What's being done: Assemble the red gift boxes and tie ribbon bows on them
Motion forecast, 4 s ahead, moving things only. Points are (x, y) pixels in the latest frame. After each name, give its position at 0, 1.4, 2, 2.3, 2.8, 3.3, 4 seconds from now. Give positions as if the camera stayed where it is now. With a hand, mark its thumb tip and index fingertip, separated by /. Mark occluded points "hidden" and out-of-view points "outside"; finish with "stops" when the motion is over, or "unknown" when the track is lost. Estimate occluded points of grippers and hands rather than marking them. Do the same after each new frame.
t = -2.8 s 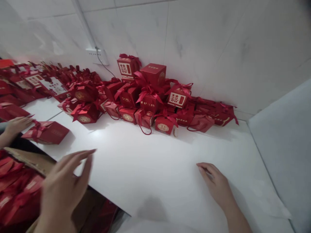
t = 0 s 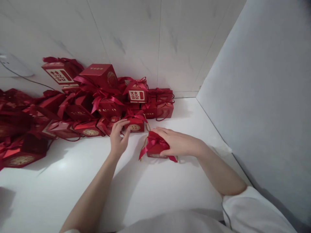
red gift box with ribbon bow and gold cord: (157, 146) (151, 139) (149, 140) (149, 141) (149, 143) (149, 142) (150, 146)
left hand: (129, 127)/(129, 121) (141, 138)/(140, 141) (146, 133)/(138, 140) (151, 137)/(138, 138) (150, 142)/(139, 139) (148, 143)/(139, 144) (149, 143)/(136, 144)
right hand: (160, 154)/(152, 130) (143, 164)/(133, 154) (159, 157)/(162, 166) (159, 159)/(164, 167) (165, 136)/(158, 136) (158, 142)/(159, 143) (156, 141)/(162, 144)

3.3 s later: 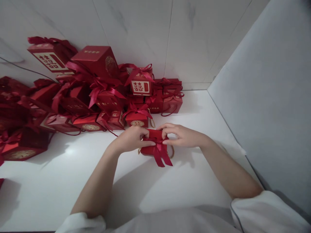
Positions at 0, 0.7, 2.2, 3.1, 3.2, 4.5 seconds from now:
red gift box with ribbon bow and gold cord: (154, 143) (155, 147) (155, 148) (152, 146) (153, 146) (155, 152)
right hand: (165, 143)/(165, 143) (163, 142)/(169, 145) (160, 134)/(158, 132) (161, 161)/(157, 168) (160, 168)/(158, 176) (165, 147)/(168, 150)

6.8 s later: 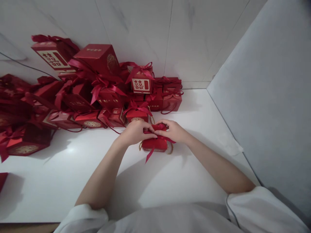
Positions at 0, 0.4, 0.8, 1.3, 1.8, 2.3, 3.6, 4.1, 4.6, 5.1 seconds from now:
red gift box with ribbon bow and gold cord: (155, 140) (156, 140) (156, 140) (156, 139) (161, 142) (162, 138) (158, 145) stops
left hand: (156, 136)/(154, 134) (156, 136)/(156, 136) (148, 127)/(152, 126) (147, 152)/(151, 119) (153, 144)/(153, 122) (148, 141)/(145, 145) (147, 147)/(144, 149) (147, 152)/(146, 150) (139, 144)/(138, 148) (147, 145)/(148, 144)
right hand: (155, 132)/(154, 126) (158, 123)/(162, 132) (159, 122)/(159, 128) (168, 144)/(167, 111) (162, 155)/(175, 127) (165, 149)/(178, 134) (163, 161)/(169, 130) stops

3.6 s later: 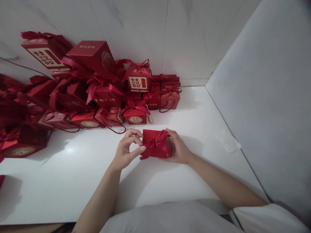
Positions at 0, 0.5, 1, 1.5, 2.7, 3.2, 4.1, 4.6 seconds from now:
left hand: (145, 147)/(142, 148) (145, 152)/(144, 150) (137, 144)/(136, 148) (146, 144)/(146, 143) (145, 145)/(144, 149) (140, 139)/(139, 146) (141, 137)/(139, 131) (143, 146)/(148, 139)

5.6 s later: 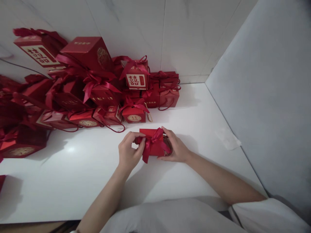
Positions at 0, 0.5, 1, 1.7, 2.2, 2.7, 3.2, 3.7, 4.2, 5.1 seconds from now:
red gift box with ribbon bow and gold cord: (153, 142) (153, 142) (153, 143) (152, 146) (152, 145) (151, 147) (151, 149) (151, 148) (151, 149) (156, 135)
left hand: (141, 139)/(144, 137) (141, 141)/(149, 139) (137, 137)/(137, 133) (136, 141)/(138, 150) (140, 141)/(137, 145) (139, 147)/(136, 154) (143, 148)/(143, 148) (141, 143)/(142, 140) (141, 145)/(139, 142) (145, 148)/(141, 144)
right hand: (158, 160)/(162, 127) (158, 160)/(162, 126) (159, 160)/(163, 127) (159, 163)/(161, 129) (159, 161)/(161, 128) (159, 164)/(161, 130) (159, 167)/(159, 132) (159, 165)/(161, 131) (160, 165)/(162, 133) (162, 146)/(163, 139)

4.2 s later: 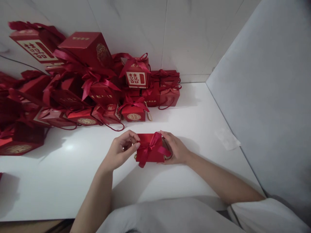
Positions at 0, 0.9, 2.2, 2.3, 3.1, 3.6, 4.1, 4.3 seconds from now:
red gift box with ribbon bow and gold cord: (151, 148) (156, 135) (155, 138) (154, 138) (152, 142) (150, 142) (147, 141) (143, 145)
left hand: (140, 144)/(139, 141) (145, 147)/(140, 143) (145, 144)/(145, 148) (144, 142)/(141, 147) (144, 135)/(141, 131) (139, 135)/(140, 133) (137, 134)/(136, 133) (133, 131)/(133, 131)
right hand: (159, 165)/(162, 132) (161, 146)/(163, 138) (160, 150)/(164, 137) (160, 150)/(165, 136) (158, 157)/(163, 128) (145, 156)/(137, 158) (146, 155)/(142, 156) (155, 154)/(149, 158)

